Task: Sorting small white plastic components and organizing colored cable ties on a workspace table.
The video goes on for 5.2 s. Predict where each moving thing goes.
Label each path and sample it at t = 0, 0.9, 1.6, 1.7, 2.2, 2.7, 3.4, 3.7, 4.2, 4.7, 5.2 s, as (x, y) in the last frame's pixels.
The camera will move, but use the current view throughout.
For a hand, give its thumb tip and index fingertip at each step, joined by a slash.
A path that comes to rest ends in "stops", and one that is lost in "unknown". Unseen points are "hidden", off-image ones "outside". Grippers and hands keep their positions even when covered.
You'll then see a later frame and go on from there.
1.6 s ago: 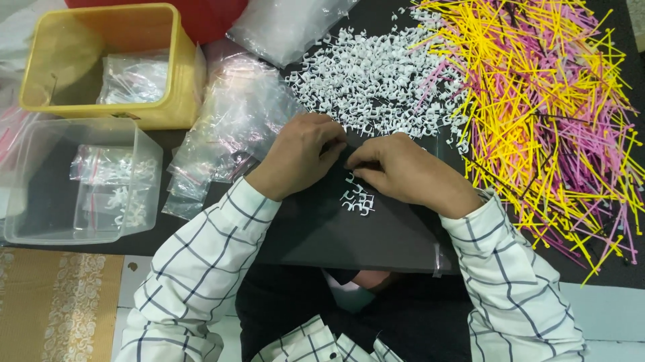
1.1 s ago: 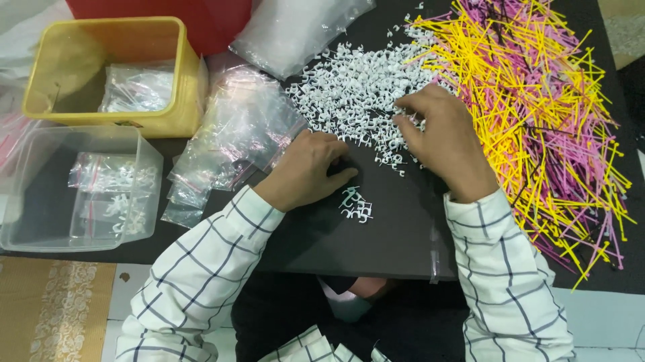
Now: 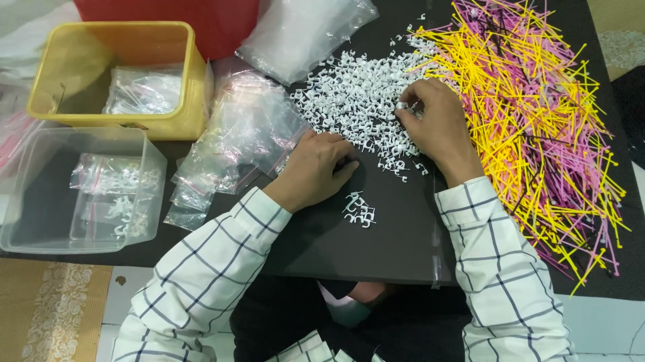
left hand: (349, 167)/(351, 162) (347, 174)/(346, 174) (316, 221)/(316, 217) (317, 222)/(316, 218) (316, 221)/(316, 217) (315, 220)/(314, 216) (315, 221)/(315, 217) (315, 220)/(314, 216) (316, 222)/(314, 217) (316, 223)/(315, 219) (326, 240)/(321, 223)
right hand: (400, 114)/(403, 101) (374, 197)/(365, 185) (367, 236)/(370, 219) (363, 240)/(369, 220) (355, 236)/(361, 222) (355, 219)/(358, 212) (353, 220)/(352, 213) (352, 201)/(358, 191) (365, 208)/(366, 200) (386, 213)/(383, 198) (356, 228)/(360, 202)

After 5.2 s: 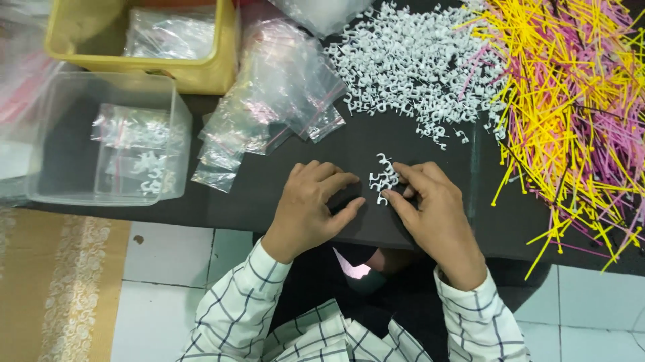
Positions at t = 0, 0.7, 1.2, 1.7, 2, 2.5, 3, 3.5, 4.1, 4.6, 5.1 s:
small clear zip bag: hidden hidden (296, 75) (406, 72) (422, 19) (410, 42) (415, 45) (403, 78) (397, 86) (398, 85) (391, 77)
left hand: (362, 200)/(356, 183) (325, 158)/(325, 145) (310, 101)/(304, 98) (393, 91)/(398, 86) (427, 57)/(426, 54) (407, 73)/(406, 70) (402, 72)/(398, 81) (411, 92)/(396, 89) (409, 108)/(423, 58) (413, 109)/(418, 59) (409, 97)/(403, 53)
right hand: (390, 191)/(395, 165) (394, 192)/(400, 174) (392, 196)/(394, 183) (410, 142)/(413, 130) (436, 39)/(429, 39) (413, 66)/(408, 56) (434, 65)/(424, 66) (419, 71)/(430, 72) (419, 74)/(425, 65) (421, 73)/(423, 64) (425, 76)/(412, 69)

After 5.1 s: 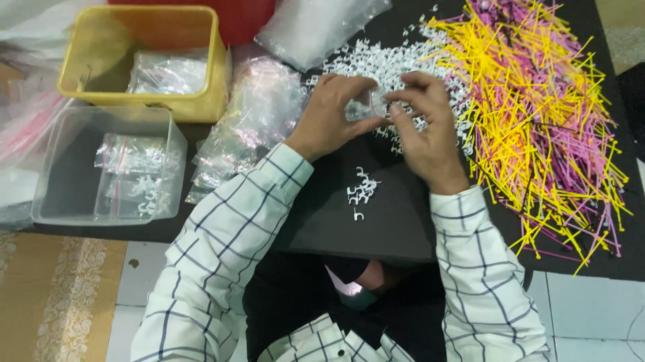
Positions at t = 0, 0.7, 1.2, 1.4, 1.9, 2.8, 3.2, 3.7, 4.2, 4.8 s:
small clear zip bag: (367, 107) (365, 103) (366, 105) (366, 106) (366, 107) (368, 109) (367, 112) (368, 115) (372, 118) (384, 132)
small bunch of white plastic clips: (362, 191) (358, 198) (358, 202) stops
left hand: (386, 123)/(377, 86) (387, 123)/(374, 88) (384, 124)/(376, 88) (385, 125)/(375, 90) (385, 124)/(375, 90) (387, 126)/(378, 91) (386, 129)/(374, 94) (389, 133)/(374, 102) (391, 136)/(380, 101) (406, 152)/(399, 113)
right hand: (394, 106)/(384, 100) (377, 193)/(360, 181) (373, 185)/(368, 182) (376, 181)/(372, 179) (357, 169)/(353, 164) (361, 185)/(351, 181) (372, 180)/(349, 170) (374, 194)/(366, 180) (383, 185)/(378, 176) (402, 126)/(394, 108)

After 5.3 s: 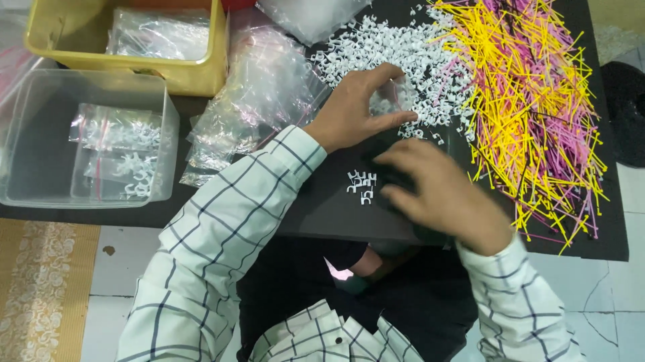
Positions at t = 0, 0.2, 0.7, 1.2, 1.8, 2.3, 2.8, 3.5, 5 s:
small clear zip bag: (391, 98) (392, 98) (394, 99) (396, 104) (396, 105) (397, 107) (404, 112) (399, 102) (404, 113)
white plastic cable clip: hidden hidden (389, 169) (388, 166) (388, 162) (419, 145) (425, 107) hidden hidden
left hand: (416, 120)/(404, 83) (416, 120)/(405, 85) (416, 120)/(406, 81) (418, 126)/(412, 84) (418, 126)/(412, 86) (418, 128)/(411, 88) (422, 135)/(423, 91) (421, 128)/(416, 86) (422, 136)/(422, 94)
right hand: (384, 192)/(375, 160) (370, 191)/(359, 170) (390, 169)/(382, 162) (391, 166)/(385, 158) (389, 162)/(385, 157) (420, 149)/(417, 141) (433, 106)/(425, 96) (368, 174)/(366, 173) (424, 113)/(433, 104)

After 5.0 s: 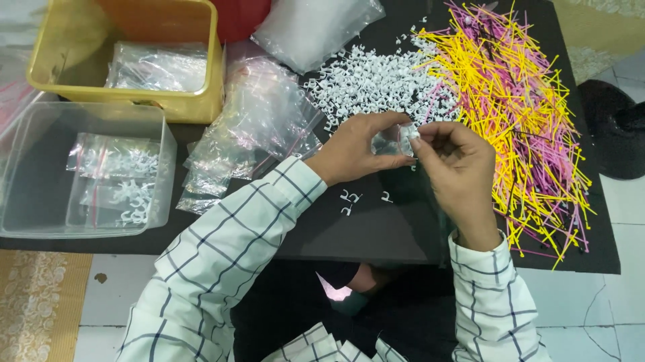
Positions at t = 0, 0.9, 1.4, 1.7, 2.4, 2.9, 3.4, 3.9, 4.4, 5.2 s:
small clear zip bag: (394, 140) (389, 129) (390, 130) (391, 131) (391, 127) (381, 114) (386, 116) (385, 120) (390, 129) (383, 119)
white plastic cable clip: hidden hidden (365, 201) (384, 194) hidden hidden hidden hidden hidden hidden
left hand: (412, 161)/(411, 122) (411, 151)/(404, 111) (410, 153)/(403, 113) (410, 153)/(404, 114) (411, 147)/(405, 111) (404, 131)/(392, 97) (407, 135)/(398, 100) (405, 139)/(399, 105) (409, 149)/(404, 111) (405, 139)/(395, 103)
right hand: (413, 141)/(421, 132) (356, 200)/(355, 196) (368, 203)/(364, 196) (387, 197)/(385, 189) (430, 129)/(433, 120) (381, 190)/(390, 173) (411, 162)/(411, 147) (418, 150)/(416, 144) (419, 124)/(417, 119) (358, 210)/(348, 201)

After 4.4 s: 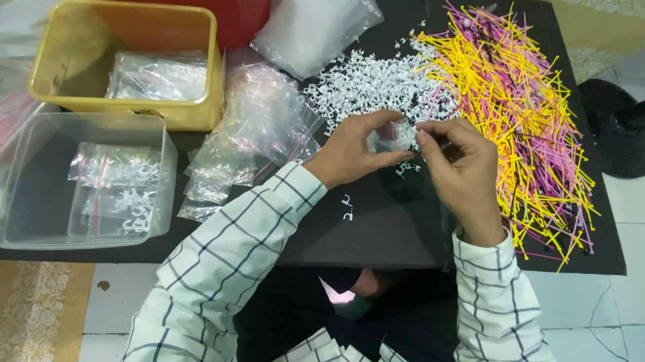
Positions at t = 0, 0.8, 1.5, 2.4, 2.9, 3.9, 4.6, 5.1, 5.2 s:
small clear zip bag: (391, 137) (383, 127) (386, 129) (385, 131) (389, 138) (391, 167) (372, 167) (374, 183) (371, 187)
left hand: (411, 157)/(405, 119) (406, 147)/(395, 111) (406, 149)/(397, 112) (406, 152)/(397, 115) (411, 158)/(403, 120) (392, 152)/(392, 151) (357, 160)/(362, 140) (358, 178)/(366, 151) (355, 183)/(364, 158)
right hand: (420, 132)/(418, 127) (360, 218)/(350, 209) (357, 205)/(352, 204) (377, 206)/(370, 200) (441, 155)/(445, 149) (412, 145)/(412, 140) (383, 192)/(377, 181) (377, 204)/(381, 197) (371, 208)/(381, 204)

